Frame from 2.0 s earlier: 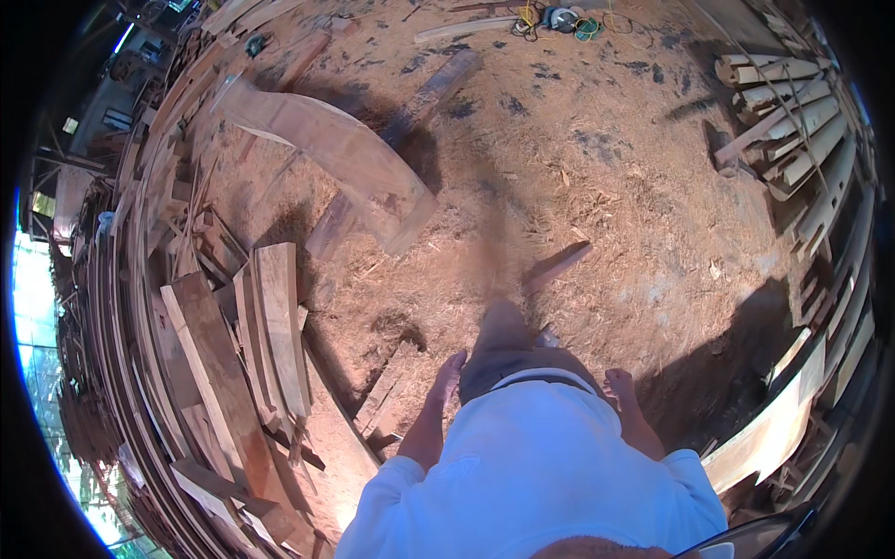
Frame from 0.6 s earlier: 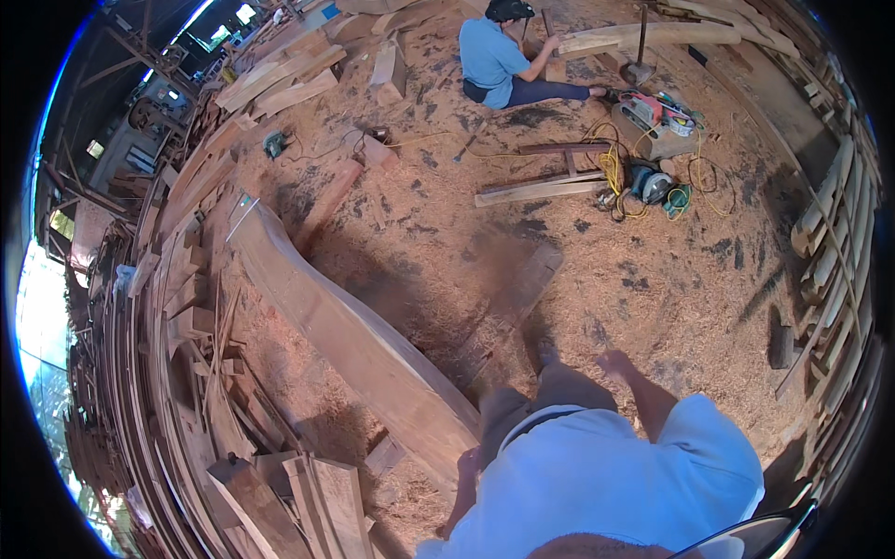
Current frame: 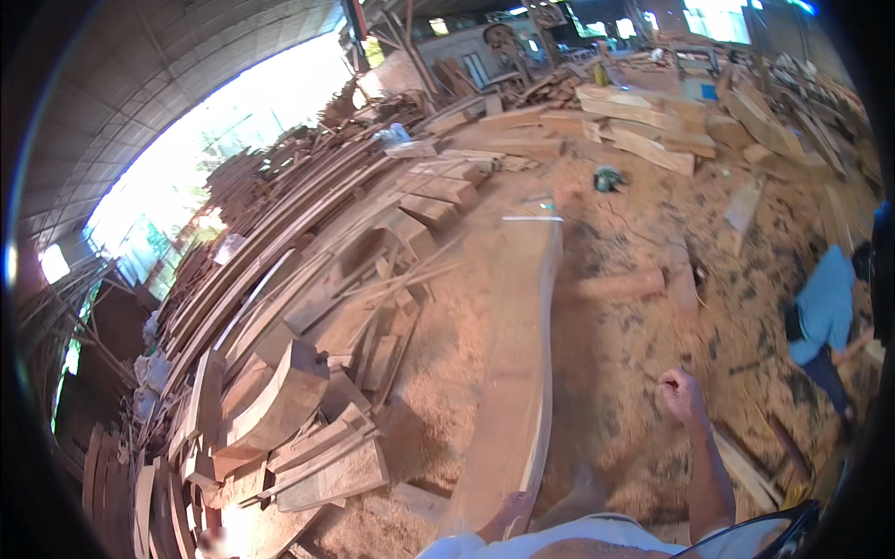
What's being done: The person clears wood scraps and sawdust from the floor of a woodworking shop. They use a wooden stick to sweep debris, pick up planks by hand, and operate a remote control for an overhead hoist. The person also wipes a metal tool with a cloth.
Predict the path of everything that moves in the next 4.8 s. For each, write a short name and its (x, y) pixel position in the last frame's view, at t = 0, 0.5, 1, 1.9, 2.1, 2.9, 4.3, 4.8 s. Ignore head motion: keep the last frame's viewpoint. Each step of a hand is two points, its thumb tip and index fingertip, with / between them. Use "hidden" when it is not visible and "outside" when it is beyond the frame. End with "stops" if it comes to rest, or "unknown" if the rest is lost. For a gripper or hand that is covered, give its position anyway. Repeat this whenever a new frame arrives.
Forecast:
orange hoist remote control: (355, 17) (355, 17) (343, 13) (349, 10) (355, 28) (386, 69) (453, 103) (442, 108)
blue hoist pulley block with hook: hidden outside outside outside outside outside (322, 23) (307, 19)
left hand: (531, 486)/(529, 489) (415, 187)/(391, 181) (362, 35)/(321, 31) (352, 21)/(340, 21) (354, 36)/(338, 36) (390, 85)/(373, 84) (378, 28)/(369, 32) (368, 28)/(358, 30)
right hand: (662, 382)/(664, 381) (537, 225)/(535, 224) (531, 232)/(526, 235) (513, 212)/(514, 218) (507, 209)/(507, 215) (367, 17)/(360, 17) (390, 55)/(385, 58) (379, 61)/(372, 63)

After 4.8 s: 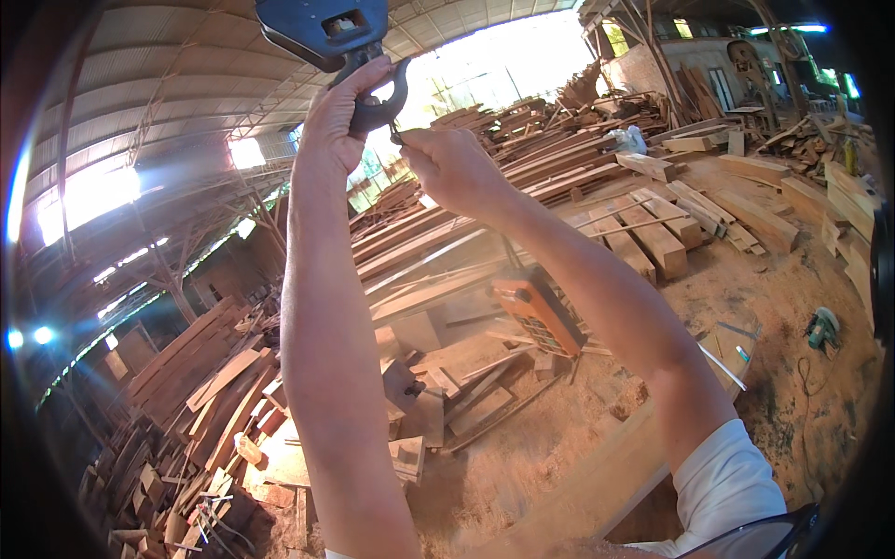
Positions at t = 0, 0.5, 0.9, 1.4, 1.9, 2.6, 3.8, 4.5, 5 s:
orange hoist remote control: (537, 313) (554, 223) (520, 377) (469, 507) outside outside hidden hidden hidden
blue hoist pulley block with hook: (333, 34) (333, 105) hidden hidden hidden hidden hidden hidden hidden
left hand: (380, 61)/(379, 62) (341, 116)/(342, 126) (556, 431)/(585, 416) (468, 501)/(457, 501) outside outside unknown
right hand: (409, 149)/(406, 146) (425, 36)/(421, 51) (490, 246)/(480, 251) (522, 478)/(505, 456) (472, 554)/outside outside outside outside outside

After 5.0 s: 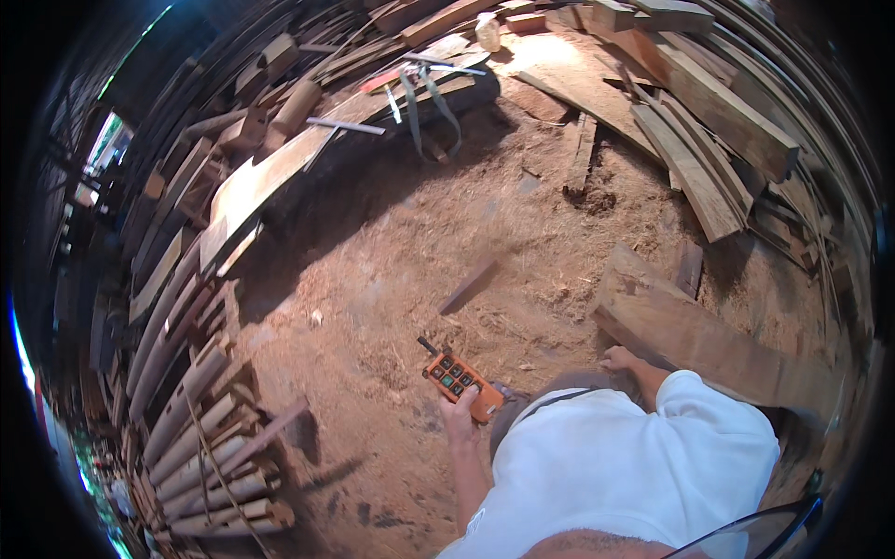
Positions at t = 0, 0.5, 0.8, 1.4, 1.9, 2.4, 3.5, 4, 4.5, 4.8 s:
orange hoist remote control: (463, 386) (407, 261) (380, 222) (350, 145) (349, 127) (363, 112) (350, 102) (347, 107) stops
left hand: (475, 388)/(461, 377) (409, 264)/(405, 252) (383, 217)/(382, 208) (351, 146)/(355, 139) (342, 126)/(350, 124) (359, 104)/(369, 104) (345, 99)/(352, 95) (341, 104)/(346, 101) (338, 109)/(341, 105) (340, 113)/(344, 110)
right hand: (597, 365)/(601, 362) (534, 276)/(536, 276) (516, 188)/(521, 192) (357, 145)/(367, 139) (351, 127)/(361, 124) (367, 110)/(374, 108) (352, 101)/(361, 100) (358, 98)/(364, 105) (380, 82)/(385, 85) (392, 40)/(397, 39)

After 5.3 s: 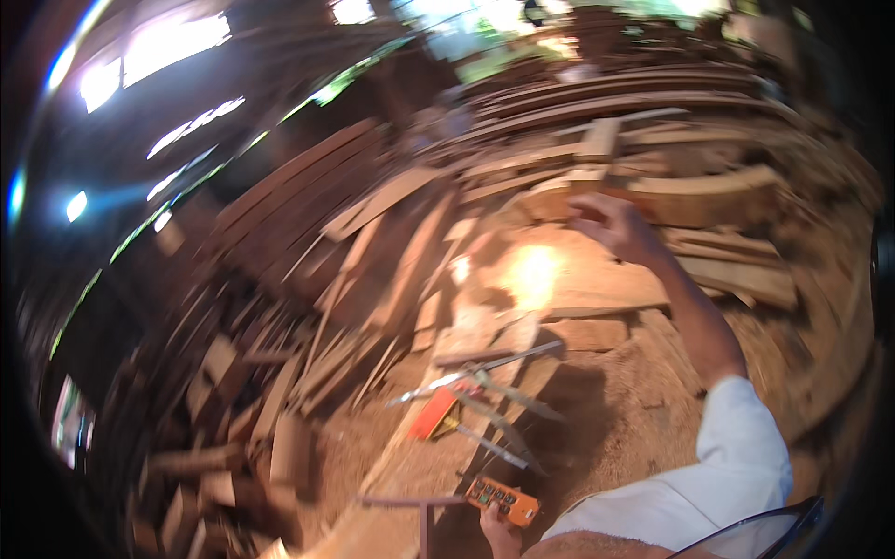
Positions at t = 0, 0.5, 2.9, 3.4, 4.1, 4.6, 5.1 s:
orange hoist remote control: hidden hidden (477, 500) (483, 514) (487, 519) (498, 502) (478, 485)
blue hoist pulley block with hook: (533, 11) (533, 11) hidden hidden (402, 223) (474, 263) (475, 277)
right hand: (581, 223)/(574, 201) (595, 30)/(606, 10) unknown

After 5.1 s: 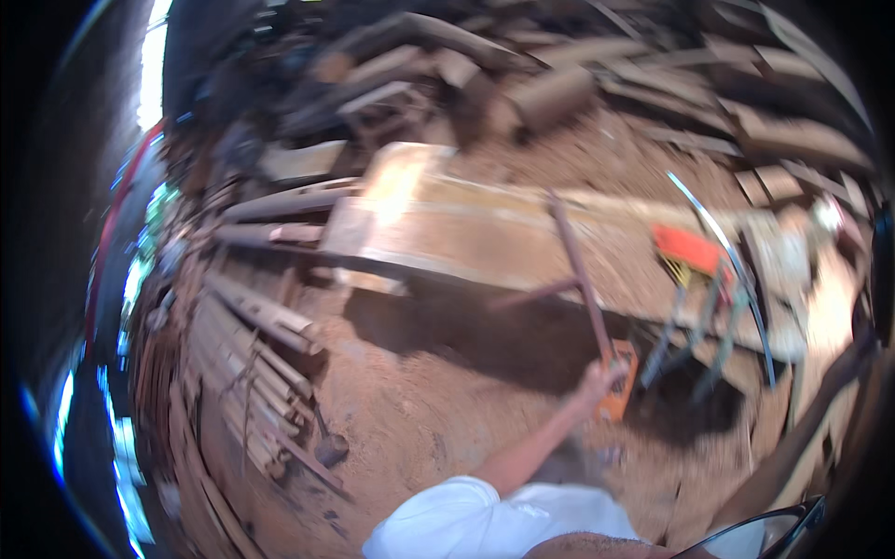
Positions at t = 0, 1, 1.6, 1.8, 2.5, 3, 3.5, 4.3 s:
orange hoist remote control: (614, 380) (626, 297) stops
blue hoist pulley block with hook: (864, 349) (849, 371) (816, 438) (809, 474) (803, 463) (809, 407) (763, 381) (753, 393)
gray-green lifting sling: (709, 333) (709, 333) (709, 333) (728, 322) (721, 334) (753, 367) (735, 372) (701, 379)
left hand: (624, 366)/(623, 364) (634, 291)/(623, 291) (725, 275)/(721, 250) (747, 276)/(745, 253) (745, 297)/(743, 287) (762, 364)/(765, 363) (715, 393)/(730, 358) (694, 373)/(704, 341)

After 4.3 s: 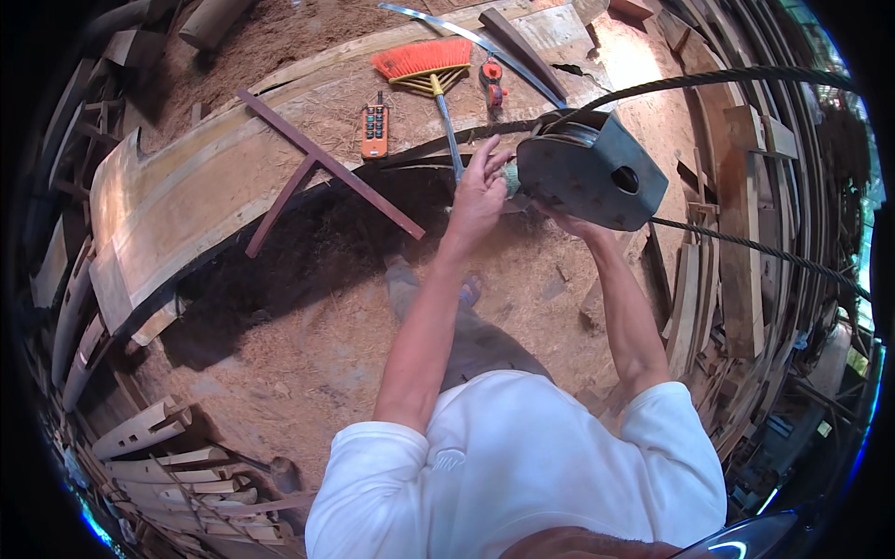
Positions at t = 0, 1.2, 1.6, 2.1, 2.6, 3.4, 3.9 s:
orange hoist remote control: (375, 130) (375, 130) (375, 130) (375, 130) (375, 130) (372, 132) (368, 288)
blue hoist pulley block with hook: (590, 170) (614, 194) (611, 191) (606, 217) (608, 220) (606, 294) (602, 223)
gray-green lifting sling: (512, 177) (526, 178) (472, 193) (515, 186) (510, 200) (505, 239) (500, 225)
left hand: (506, 179)/(499, 139) (527, 167)/(523, 146) (533, 173)/(536, 159) (517, 177)/(517, 161) (522, 211)/(517, 166) (388, 149)/(367, 145) (352, 290)/(381, 278)
right hand: (535, 204)/(544, 172) (547, 203)/(553, 179) (545, 206)/(550, 183) (546, 226)/(552, 195) (550, 220)/(559, 185) (536, 237)/(557, 219) (542, 256)/(540, 244)

